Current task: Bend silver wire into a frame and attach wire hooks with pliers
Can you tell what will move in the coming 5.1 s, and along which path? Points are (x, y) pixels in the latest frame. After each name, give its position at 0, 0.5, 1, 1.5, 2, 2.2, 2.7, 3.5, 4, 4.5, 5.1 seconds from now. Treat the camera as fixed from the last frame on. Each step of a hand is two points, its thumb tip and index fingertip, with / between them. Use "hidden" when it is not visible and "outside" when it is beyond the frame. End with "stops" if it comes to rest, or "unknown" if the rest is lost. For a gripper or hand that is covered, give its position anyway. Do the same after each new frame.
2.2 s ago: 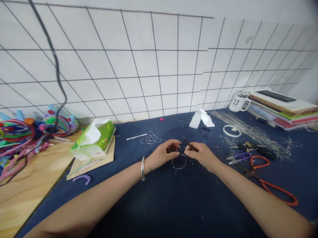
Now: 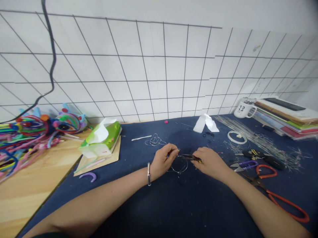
right hand: (194, 161)/(196, 162) (195, 161)/(197, 162) (193, 162)/(197, 163) (191, 164)/(197, 164) (194, 158)/(195, 154) (194, 158)/(196, 155) (192, 161)/(196, 160) (189, 163)/(198, 167) (190, 162)/(197, 166) (189, 162)/(198, 166) (194, 158)/(199, 158)

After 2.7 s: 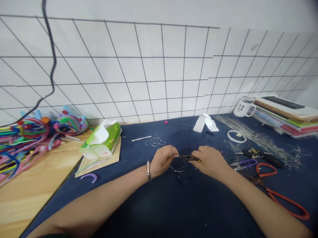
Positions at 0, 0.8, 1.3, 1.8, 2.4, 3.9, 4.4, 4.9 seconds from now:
silver wire ring frame with loops: (178, 164) (176, 162) (177, 160) (179, 162) (177, 163) (178, 167) (182, 156) (182, 155)
left hand: (176, 155)/(178, 157) (179, 153)/(179, 152) (179, 153)/(181, 152) (179, 152)/(182, 149) (178, 150)/(177, 153) (180, 156)/(180, 158) (179, 152)/(181, 146) (179, 151)/(182, 150)
right hand: (192, 161)/(196, 159) (189, 162)/(197, 166) (189, 161)/(197, 165) (189, 161)/(197, 165) (194, 158)/(199, 158) (192, 163)/(198, 163) (194, 156)/(202, 160) (194, 156)/(202, 161)

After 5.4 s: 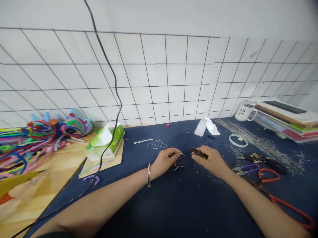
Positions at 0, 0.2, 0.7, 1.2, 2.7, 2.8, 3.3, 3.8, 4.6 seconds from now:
silver wire ring frame with loops: (180, 161) (181, 161) (182, 165) (184, 171) (182, 167) (183, 166) (187, 165) (187, 163) (183, 161)
yellow-handled pliers: (199, 153) (197, 156) (195, 158) (191, 169) (192, 163) (193, 161) (201, 151) (202, 151) (199, 154)
right hand: (195, 156)/(198, 158) (193, 159)/(195, 159) (192, 161)/(193, 162) (191, 170)/(185, 164) (188, 167)/(192, 169) (189, 163)/(191, 165) (195, 154)/(194, 156) (197, 152)/(196, 154) (195, 159)/(195, 160)

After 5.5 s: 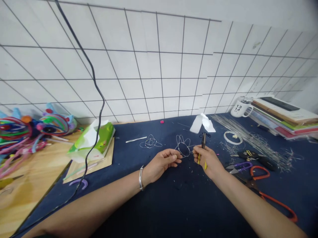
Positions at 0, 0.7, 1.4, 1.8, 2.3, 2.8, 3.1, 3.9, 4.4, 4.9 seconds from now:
silver wire ring frame with loops: (183, 149) (181, 152) (179, 157) (178, 159) (176, 160) (171, 157) (172, 160) (171, 160) (173, 167) (173, 168)
yellow-handled pliers: (203, 149) (203, 151) (199, 152) (196, 149) (195, 159) (199, 157) (202, 154) stops
left hand: (177, 157)/(180, 154) (175, 156)/(175, 158) (176, 159)/(174, 152) (171, 151)/(174, 154) (169, 154)/(170, 156) (164, 152)/(165, 153) (167, 154)/(167, 150) (163, 148)/(165, 150) (170, 156)/(171, 156) (168, 156)/(169, 159)
right hand: (197, 148)/(197, 148) (195, 154)/(195, 155) (192, 155)/(192, 158) (191, 155)/(191, 158) (191, 163)/(193, 166) (193, 160)/(198, 156) (188, 159)/(188, 155) (181, 151)/(180, 151) (178, 156)/(176, 159) (178, 157)/(176, 159)

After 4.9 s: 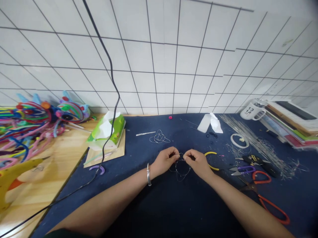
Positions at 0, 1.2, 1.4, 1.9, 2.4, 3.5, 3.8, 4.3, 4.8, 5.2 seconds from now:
silver wire ring frame with loops: (182, 167) (181, 163) (181, 161) (186, 153) (183, 148) (181, 149) (185, 152) (185, 156) (186, 152) (182, 158)
left hand: (179, 156)/(179, 158) (177, 151)/(177, 152) (177, 151)/(176, 154) (181, 157)/(181, 156) (177, 152)/(177, 154) (176, 151)/(175, 153) (178, 153)/(178, 155) (179, 153)/(179, 157) (181, 155)/(180, 152) (177, 151)/(177, 150)
right hand: (188, 157)/(185, 159) (188, 158)/(187, 160) (190, 156)/(189, 158) (195, 151)/(194, 152) (194, 151)/(191, 154) (190, 158)/(188, 153) (196, 150)/(192, 146) (192, 153)/(188, 152) (192, 152)/(188, 153) (188, 157)/(184, 157)

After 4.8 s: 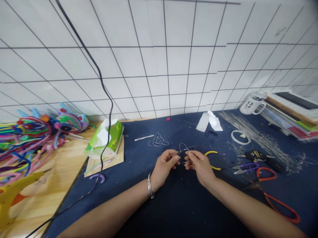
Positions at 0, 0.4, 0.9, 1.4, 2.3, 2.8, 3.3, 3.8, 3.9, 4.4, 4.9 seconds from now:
silver wire ring frame with loops: (184, 154) (180, 160) (184, 166) (185, 164) (182, 157) (183, 159) (183, 160) (185, 155) (186, 154) stops
right hand: (190, 153)/(187, 154) (186, 159)/(182, 159) (190, 156)/(186, 159) (191, 155)/(187, 155) (193, 154)/(192, 160) (193, 154)/(193, 160) (191, 156)/(189, 161) (194, 153)/(190, 155) (194, 152)/(191, 155) (196, 151)/(194, 154) (193, 154)/(191, 156)

